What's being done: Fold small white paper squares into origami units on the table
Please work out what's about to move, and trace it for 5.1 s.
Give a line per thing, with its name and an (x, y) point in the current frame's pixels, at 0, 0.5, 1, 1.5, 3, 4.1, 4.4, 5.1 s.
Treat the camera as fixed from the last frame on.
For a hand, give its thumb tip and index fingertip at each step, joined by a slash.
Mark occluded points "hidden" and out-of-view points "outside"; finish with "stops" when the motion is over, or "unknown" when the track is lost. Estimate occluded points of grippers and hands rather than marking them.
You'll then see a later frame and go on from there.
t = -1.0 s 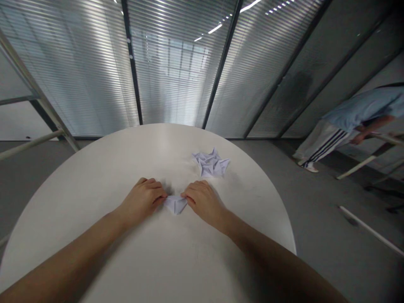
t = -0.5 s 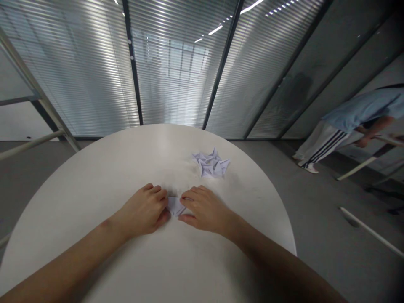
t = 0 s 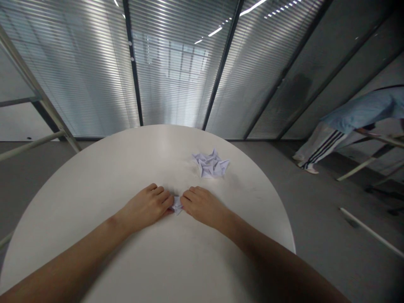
white folded paper boat: (177, 205) (179, 200) (176, 205) (176, 201) (179, 194) (171, 189) (172, 190) (177, 196)
left hand: (172, 209)/(168, 205) (170, 201)/(168, 203) (176, 207)/(169, 210) (174, 204)/(169, 208) (173, 197)/(163, 212) (170, 195)/(164, 207) (171, 195)/(164, 208) (171, 188)/(170, 199)
right hand: (182, 207)/(185, 205) (182, 202)/(185, 201) (174, 210)/(181, 212) (180, 204)/(185, 211) (179, 199)/(185, 213) (179, 204)/(187, 218) (180, 201)/(185, 216) (182, 197)/(181, 193)

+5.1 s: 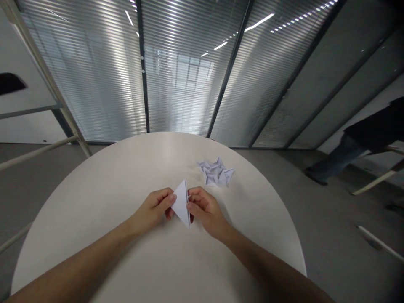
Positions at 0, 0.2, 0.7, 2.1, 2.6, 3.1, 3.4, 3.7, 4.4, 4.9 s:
white folded paper boat: (182, 203) (179, 203) (182, 200) (178, 210) stops
left hand: (177, 195)/(175, 206) (176, 194)/(174, 194) (185, 216)/(183, 194) (173, 213)/(174, 214) (177, 214)/(179, 216) (177, 203)/(170, 208) (176, 203)/(169, 207) (177, 205)/(171, 207) (176, 206)/(175, 211) (176, 203)/(170, 208)
right hand: (187, 204)/(186, 200) (182, 206)/(183, 197) (180, 208)/(183, 194) (183, 219)/(181, 214) (185, 213)/(183, 215) (187, 205)/(190, 210) (186, 205)/(190, 209) (184, 212)/(187, 210) (186, 208)/(189, 211) (184, 203)/(188, 208)

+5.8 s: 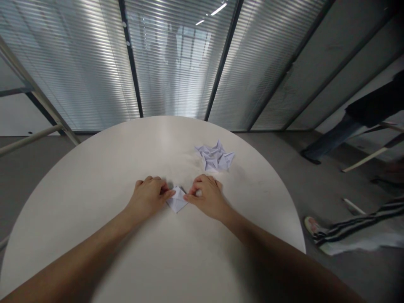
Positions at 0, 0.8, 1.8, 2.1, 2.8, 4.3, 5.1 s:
white folded paper boat: (177, 200) (176, 203) (175, 202) (173, 186) (177, 189) (180, 191) (179, 198)
left hand: (173, 191)/(165, 195) (171, 194)/(164, 195) (171, 196)/(170, 193) (176, 192)/(171, 189) (171, 185)/(165, 187) (174, 192)/(177, 183) (169, 193)/(177, 195)
right hand: (185, 195)/(190, 197) (183, 202)/(190, 203) (180, 197)/(180, 196) (182, 192)/(182, 194) (181, 186)/(182, 191) (184, 189)/(180, 178) (188, 193)/(182, 196)

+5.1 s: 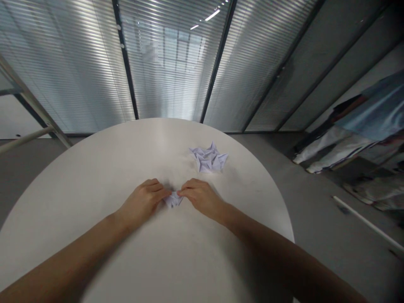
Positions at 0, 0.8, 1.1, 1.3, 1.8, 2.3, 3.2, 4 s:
white folded paper boat: (174, 199) (177, 198) (177, 192) (175, 191) (174, 192) (174, 187) (171, 174) (191, 160)
left hand: (164, 194)/(172, 196) (169, 198)/(170, 195) (169, 194)/(172, 192) (171, 196)/(172, 195) (173, 194)/(171, 194) (169, 187)/(172, 190) (147, 168)/(147, 168) (147, 167)/(148, 167)
right hand: (183, 194)/(177, 197) (176, 208)/(174, 192) (178, 199)/(176, 188) (177, 196)/(181, 198) (177, 192)/(177, 189) (176, 191)/(180, 194) (196, 171)/(199, 173) (207, 165)/(208, 168)

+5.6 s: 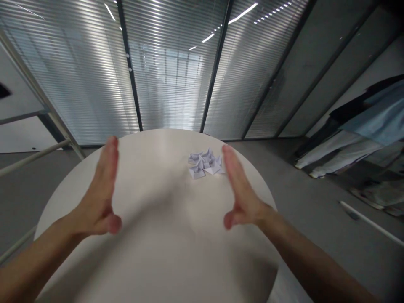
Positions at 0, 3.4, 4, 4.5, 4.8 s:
white folded paper boat: (197, 170) (197, 170) (197, 173) (184, 180) (181, 182)
left hand: (116, 228)/(121, 151) outside (173, 180)/(174, 172) (178, 189)/(174, 167) (173, 183)/(179, 171)
right hand: (225, 222)/(223, 157) (189, 191)/(193, 185) (197, 181)/(196, 172) (194, 175)/(192, 177) (193, 179)/(188, 178)

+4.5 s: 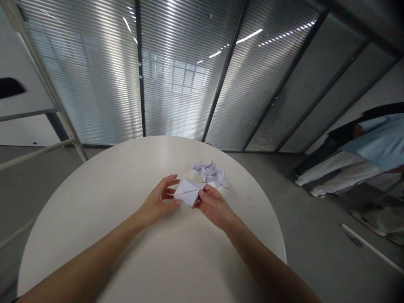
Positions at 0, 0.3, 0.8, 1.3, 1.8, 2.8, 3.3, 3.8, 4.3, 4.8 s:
white folded paper boat: (188, 193) (185, 195) (184, 201) (186, 199) (189, 204) (181, 198) (180, 197) (181, 194) (185, 197) (186, 196)
left hand: (181, 202)/(178, 178) (178, 197)/(184, 184) (174, 209)/(189, 195) (180, 200)/(186, 197) (182, 199)/(185, 201) (179, 204)/(177, 199) (171, 201)/(177, 194) (170, 198)/(180, 187) (178, 206)/(183, 191) (176, 201)/(185, 194)
right hand: (199, 189)/(196, 191) (198, 194)/(192, 192) (192, 197)/(184, 196) (196, 196)/(196, 197) (192, 204)/(189, 199) (187, 205)/(183, 195) (187, 206)/(182, 200) (184, 206)/(188, 197) (183, 200)/(189, 202) (187, 197)/(187, 197)

